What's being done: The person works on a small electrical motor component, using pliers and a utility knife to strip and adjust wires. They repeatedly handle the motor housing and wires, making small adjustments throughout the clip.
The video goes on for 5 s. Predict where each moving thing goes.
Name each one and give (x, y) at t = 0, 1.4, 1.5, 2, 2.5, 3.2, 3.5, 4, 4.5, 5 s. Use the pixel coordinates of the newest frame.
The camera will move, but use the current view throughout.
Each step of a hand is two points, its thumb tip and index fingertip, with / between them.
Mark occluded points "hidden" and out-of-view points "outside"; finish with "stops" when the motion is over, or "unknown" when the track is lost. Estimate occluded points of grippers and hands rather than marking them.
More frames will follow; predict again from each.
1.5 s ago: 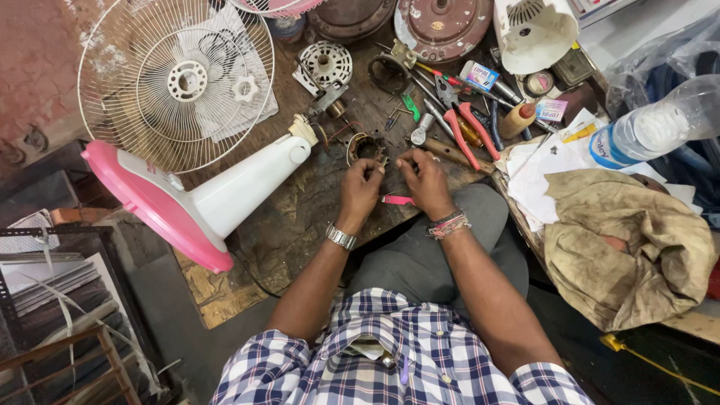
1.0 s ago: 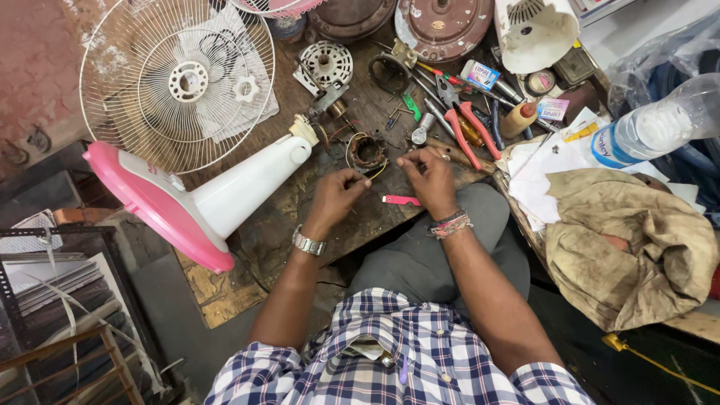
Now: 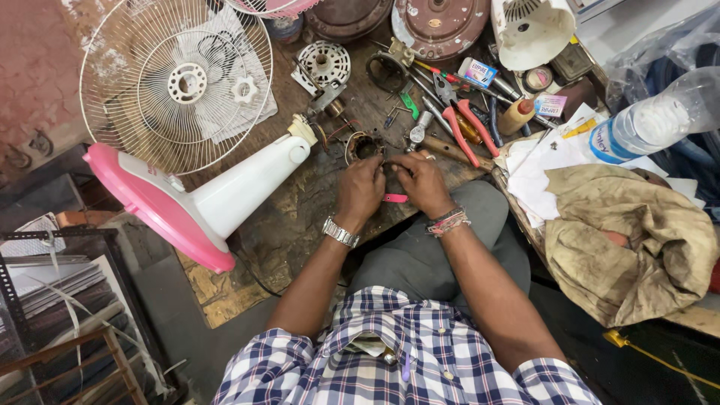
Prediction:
bunch of thin coloured lead wires: (382, 162) (380, 143) (380, 143) (376, 141) (376, 140) (379, 140) (378, 140) (381, 140) (388, 153) (379, 147)
left hand: (381, 171)/(381, 159) (382, 158)/(370, 153) (378, 157)/(370, 153) (363, 151)/(359, 148) (368, 151)/(363, 152) (367, 150)/(364, 155) (369, 148)/(368, 152) (387, 164)/(380, 155) (397, 175)/(387, 163) (356, 141)/(352, 135)
right hand: (397, 171)/(390, 160) (397, 157)/(398, 147) (397, 154)/(399, 146) (398, 152)/(400, 144) (400, 149)/(401, 143) (402, 150)/(401, 143) (401, 150)/(404, 144) (403, 151)/(408, 133) (410, 148)/(410, 133) (408, 151)/(406, 138)

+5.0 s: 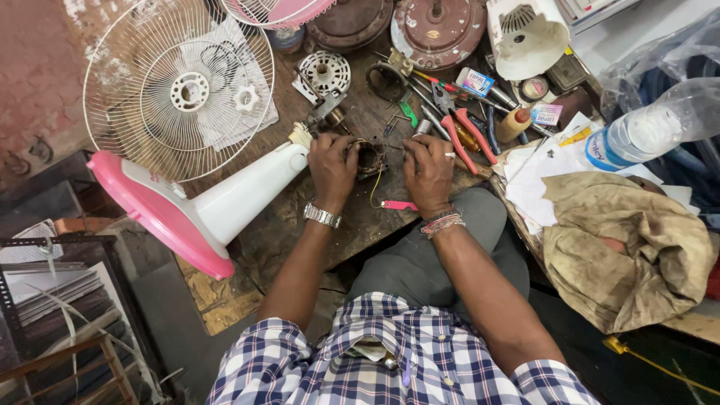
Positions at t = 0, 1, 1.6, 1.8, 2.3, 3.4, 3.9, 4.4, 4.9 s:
bunch of thin coloured lead wires: (380, 152) (383, 170) (385, 168) (384, 168) (389, 173) (386, 169) (383, 175) (375, 161) (371, 162)
left hand: (357, 146)/(353, 139) (388, 192)/(390, 177) (380, 171)/(377, 169) (379, 172)/(377, 171) (385, 176)/(390, 173) (381, 151)/(380, 148) (378, 144)/(375, 146) (362, 164)/(357, 163) (376, 160)/(368, 156)
right hand: (409, 155)/(407, 143) (391, 168)/(393, 163) (390, 173)/(392, 163) (391, 169)/(393, 158) (399, 162)/(398, 156) (393, 168)/(392, 160) (392, 172)/(389, 163) (403, 164)/(403, 154) (398, 165)/(401, 159)

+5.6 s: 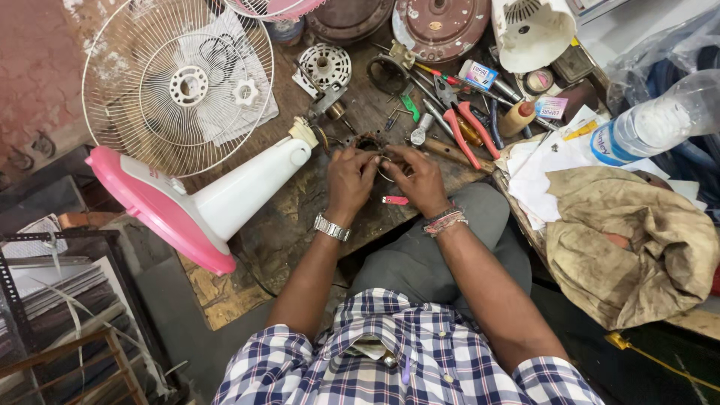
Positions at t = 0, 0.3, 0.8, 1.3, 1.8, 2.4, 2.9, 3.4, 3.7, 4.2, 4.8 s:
bunch of thin coloured lead wires: (382, 168) (382, 168) (380, 168) (376, 167) (380, 173) (391, 168) (410, 170) stops
left hand: (376, 159)/(376, 155) (371, 153)/(370, 154) (369, 151)/(368, 153) (376, 185)/(380, 169) (375, 199)/(385, 184) (407, 205)/(406, 197) (374, 145)/(372, 132) (382, 143)/(383, 137) (384, 133)/(378, 132) (375, 153)/(378, 140) (386, 175)/(383, 129)
right hand: (388, 166)/(390, 152) (391, 163)/(393, 158) (390, 166)/(391, 159) (389, 174)/(390, 167) (404, 160)/(409, 145) (400, 162)/(407, 149) (421, 147)/(425, 142) (418, 148)/(422, 144) stops

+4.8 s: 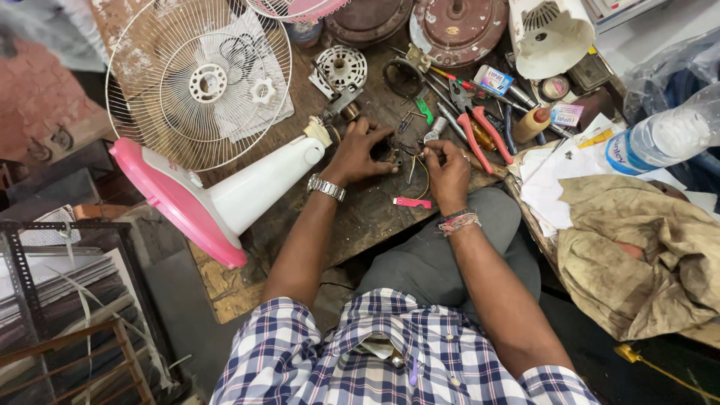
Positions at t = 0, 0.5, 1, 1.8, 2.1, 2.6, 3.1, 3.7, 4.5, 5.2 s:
ring-shaped motor stator with copper windings: (382, 150) (382, 151) (382, 152) (384, 156) (385, 155) (386, 162) (386, 163) (385, 165) (384, 165) (385, 144)
bunch of thin coloured lead wires: (415, 169) (416, 169) (416, 168) (402, 157) (405, 169) (409, 191) (420, 199) (421, 199) (421, 201) (419, 166)
left hand: (395, 172)/(394, 126) (394, 172)/(391, 139) (397, 170)/(379, 149) (395, 171)/(382, 139) (391, 175)/(382, 133) (396, 183)/(384, 149) (396, 185)/(390, 160) (392, 182)/(395, 170) (395, 183)/(395, 168) (391, 175)/(375, 156)
right hand: (426, 150)/(430, 145) (427, 150)/(430, 145) (427, 152)/(430, 147) (407, 156)/(404, 144) (404, 161)/(397, 147) (402, 161)/(402, 147) (404, 162)/(405, 153) (405, 162)/(405, 154) (405, 161)/(405, 152) (432, 141)/(433, 134)

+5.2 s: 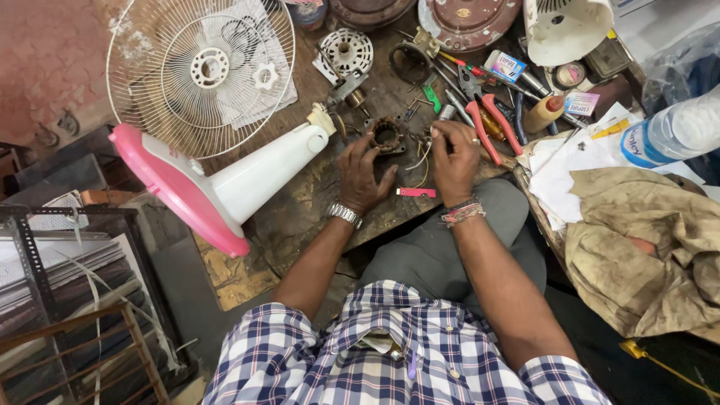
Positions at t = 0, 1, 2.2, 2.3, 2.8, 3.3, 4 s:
bunch of thin coloured lead wires: (422, 159) (409, 143) (418, 187) (419, 187) (419, 186) (420, 188) (425, 177)
left hand: (393, 168)/(377, 148) (392, 165)/(380, 139) (393, 162)/(367, 124) (393, 162)/(370, 124) (392, 163)/(373, 128) (387, 158)/(367, 125) (387, 157)/(363, 126)
right hand: (435, 132)/(436, 126) (407, 158)/(410, 128) (410, 173)/(419, 182) (413, 173)/(421, 179) (414, 171)/(422, 175) (417, 165)/(415, 170) (419, 160)/(416, 166)

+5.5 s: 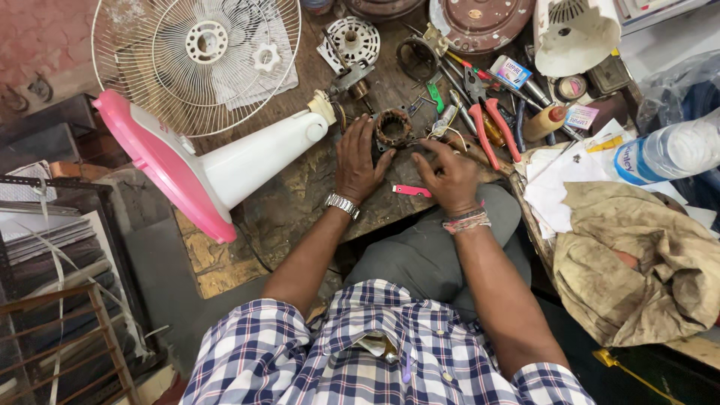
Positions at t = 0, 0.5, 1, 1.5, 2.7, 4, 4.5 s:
bunch of thin coloured lead wires: (447, 137) (444, 145) (448, 150) (454, 151) (618, 207) hidden hidden
right hand: (414, 156)/(426, 136) (412, 159)/(415, 149) (411, 154)/(417, 151) (417, 158)/(420, 154) (567, 233)/(560, 220) (434, 140)/(436, 130) (403, 162)/(418, 153)

